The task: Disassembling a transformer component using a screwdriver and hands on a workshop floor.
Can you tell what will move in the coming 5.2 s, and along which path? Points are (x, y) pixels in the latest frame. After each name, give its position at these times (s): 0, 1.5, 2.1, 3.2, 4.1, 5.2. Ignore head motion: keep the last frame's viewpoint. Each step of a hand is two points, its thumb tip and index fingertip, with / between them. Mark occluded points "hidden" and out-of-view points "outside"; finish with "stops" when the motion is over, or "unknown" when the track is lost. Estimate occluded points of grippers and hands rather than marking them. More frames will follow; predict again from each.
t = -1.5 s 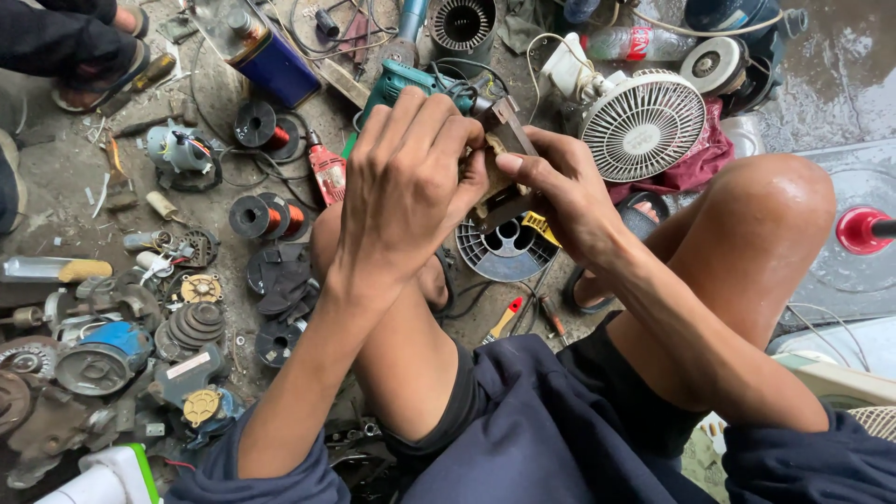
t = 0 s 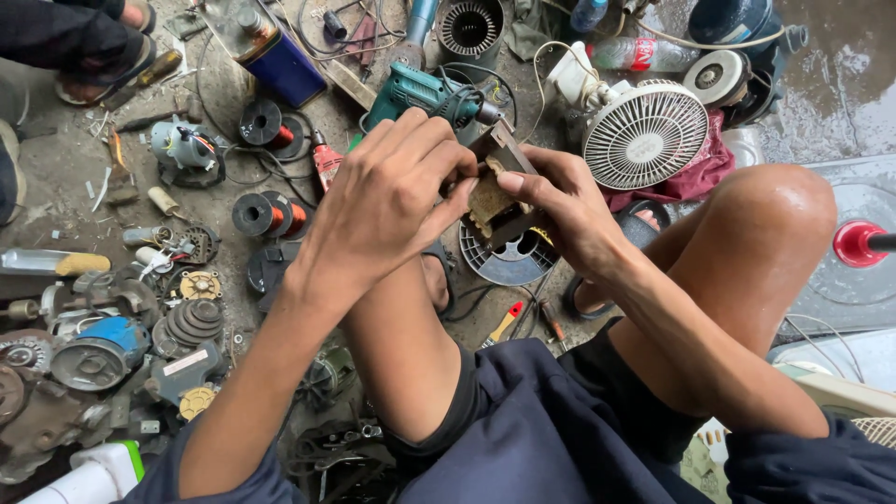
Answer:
rusty metal transformer: (498, 185) (500, 180) (502, 176) (496, 187) (488, 205) (483, 212)
left hand: (465, 172)/(461, 170) (464, 175)/(446, 179) (461, 171)/(448, 174) (457, 178)/(460, 128) (444, 204)/(461, 152) (443, 217)/(447, 190)
right hand: (510, 181)/(484, 167) (507, 183)/(497, 162) (507, 178)/(500, 160) (496, 194)/(494, 173) (489, 210)/(484, 186) (480, 219)/(485, 210)

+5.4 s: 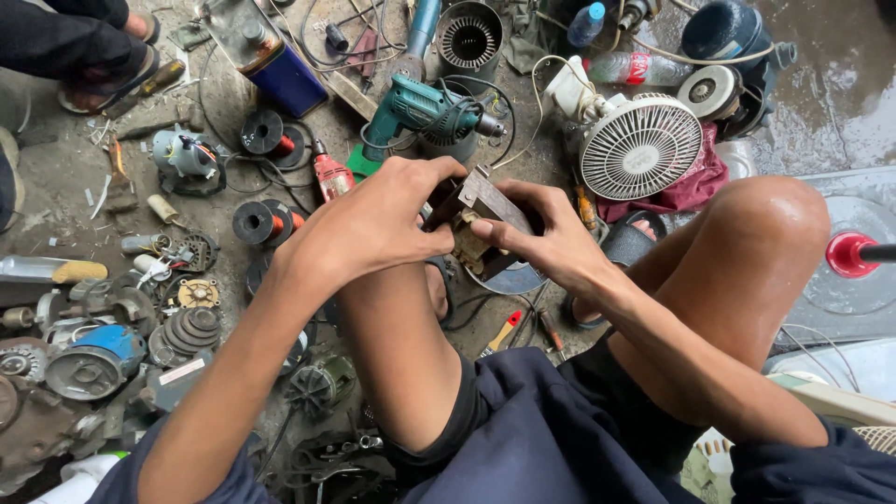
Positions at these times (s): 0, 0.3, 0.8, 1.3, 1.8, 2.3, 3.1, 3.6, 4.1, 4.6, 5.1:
rusty metal transformer: (480, 223) (486, 224) (488, 230) (488, 233) (490, 235) (494, 239) (516, 269) (488, 295) (458, 270) (449, 262) (432, 246)
left hand: (446, 229)/(453, 198) (450, 235)/(460, 192) (450, 229)/(455, 196) (460, 240)/(455, 215) (454, 238)/(457, 202) (457, 241)/(460, 214) (535, 312)/(450, 229) (498, 355)/(428, 239) (479, 343)/(401, 230) (480, 326)/(380, 218) (471, 314)/(378, 212)
right hand: (481, 228)/(486, 220) (477, 231)/(484, 222) (479, 233)/(486, 218) (475, 238)/(491, 205) (481, 240)/(489, 216) (479, 238)/(495, 207) (611, 231)/(542, 215) (494, 261)/(499, 260) (469, 239)/(471, 233) (472, 229)/(468, 224) (457, 225)/(462, 212)

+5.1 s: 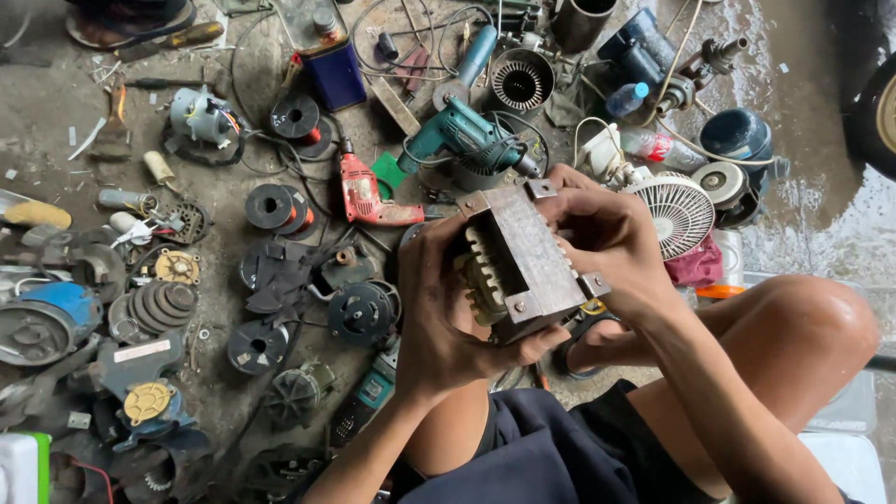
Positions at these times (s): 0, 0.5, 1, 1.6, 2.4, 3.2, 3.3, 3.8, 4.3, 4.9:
rusty metal transformer: (518, 263) (464, 258) (454, 251) (449, 251) (466, 254) (450, 259) (451, 263) (439, 264) (440, 288) (352, 296)
left hand: (559, 339)/(486, 218) (463, 331)/(457, 233) (423, 312)/(463, 240) (416, 305)/(450, 227) (456, 319)/(462, 213) (390, 297)/(511, 253) (388, 301)/(511, 254) (373, 301)/(496, 260) (454, 374)/(490, 253) (372, 338)/(410, 266)
right hand: (537, 247)/(541, 235) (537, 260)/(535, 255) (524, 261)/(532, 231) (526, 269)/(511, 247) (527, 270)/(527, 252) (572, 258)/(569, 257) (570, 261)/(578, 271) (552, 301)/(548, 289) (636, 208)/(649, 203) (599, 302)/(605, 303)

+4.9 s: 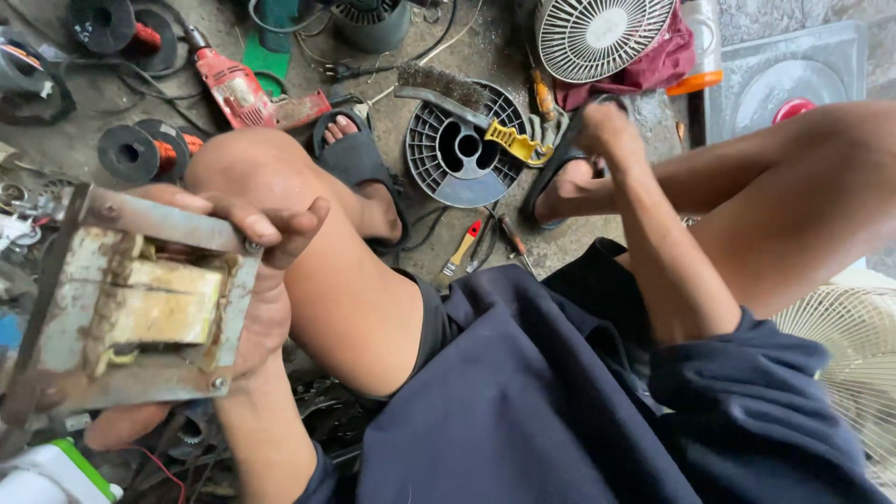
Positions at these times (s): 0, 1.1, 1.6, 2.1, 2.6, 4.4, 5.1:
rusty metal transformer: (147, 301) (158, 285) (155, 285) (231, 270) (314, 240) hidden hidden
orange-and-black-handled screwdriver: (518, 246) (513, 226) (585, 185) (552, 230) (440, 379) outside (531, 98)
left hand: (199, 345)/(243, 221) (73, 411)/(168, 199) (99, 416)/(186, 201) (99, 366)/(234, 192) (208, 317)/(256, 212) (494, 267)/(493, 210) (459, 236)/(465, 230)
right hand: (579, 148)/(587, 147) (512, 203)/(509, 197) (581, 122)/(570, 133) unknown

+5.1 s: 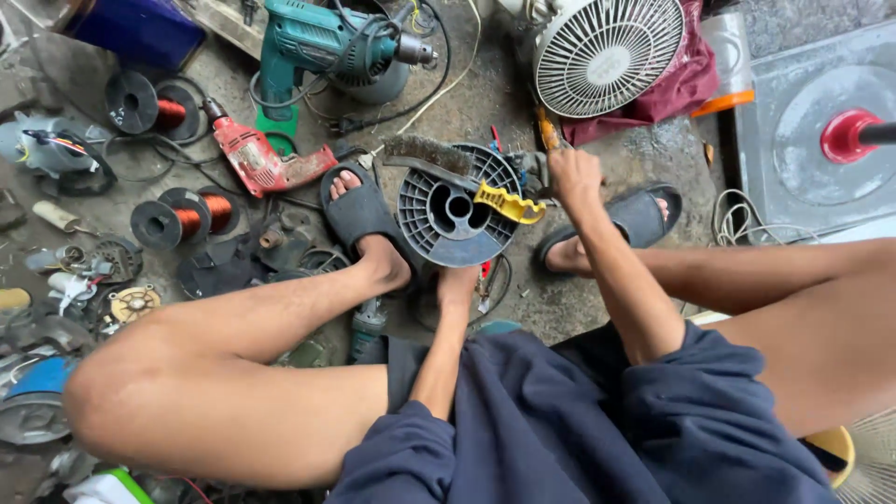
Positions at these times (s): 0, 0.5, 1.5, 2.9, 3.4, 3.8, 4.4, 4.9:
orange-and-black-handled screwdriver: (515, 157) (736, 149) (598, 226) (642, 111) (492, 341) (429, 271) (403, 235) (390, 225)
grey-green cloth rag: (535, 171) (583, 150) (466, 344) (495, 390) (420, 304) (322, 348) (380, 295) (359, 308)
left hand: (468, 274)/(474, 268) (474, 259)/(470, 248) (483, 316)/(489, 284) (493, 343)/(527, 271) (443, 266)/(459, 228) (381, 284)/(430, 273) (424, 247)/(443, 224) (395, 285)/(426, 300)
right hand: (561, 166)/(559, 165) (605, 126)/(627, 118) (587, 255)/(568, 234) (548, 154)/(552, 96) (878, 432)/(807, 295) (444, 294)/(434, 253) (443, 284)/(470, 230) (443, 283)/(466, 257)

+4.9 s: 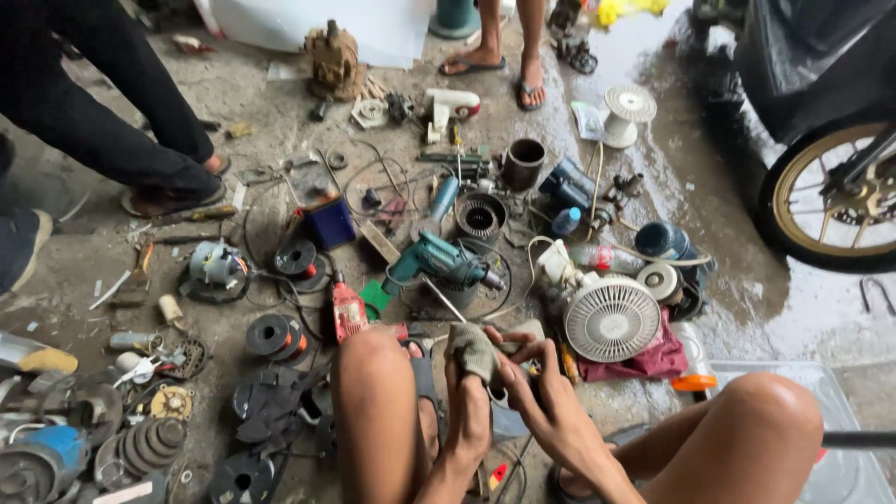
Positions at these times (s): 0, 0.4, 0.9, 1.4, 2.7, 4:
orange-and-black-handled screwdriver: (479, 336) (505, 357) (596, 354) (467, 315) hidden hidden
grey-green cloth rag: (479, 350) (464, 325) (440, 293) (496, 350) (549, 389) (566, 456)
left hand: (481, 366)/(501, 377) (442, 308)/(464, 315) (472, 301)/(507, 287) (495, 359)/(479, 326) (594, 428)/(591, 432) (535, 488)/(542, 434)
right hand: (508, 375)/(520, 367) (538, 365)/(528, 379) (582, 414)/(622, 373) (547, 397)/(538, 364) (644, 335)/(624, 339) (644, 335)/(619, 380)

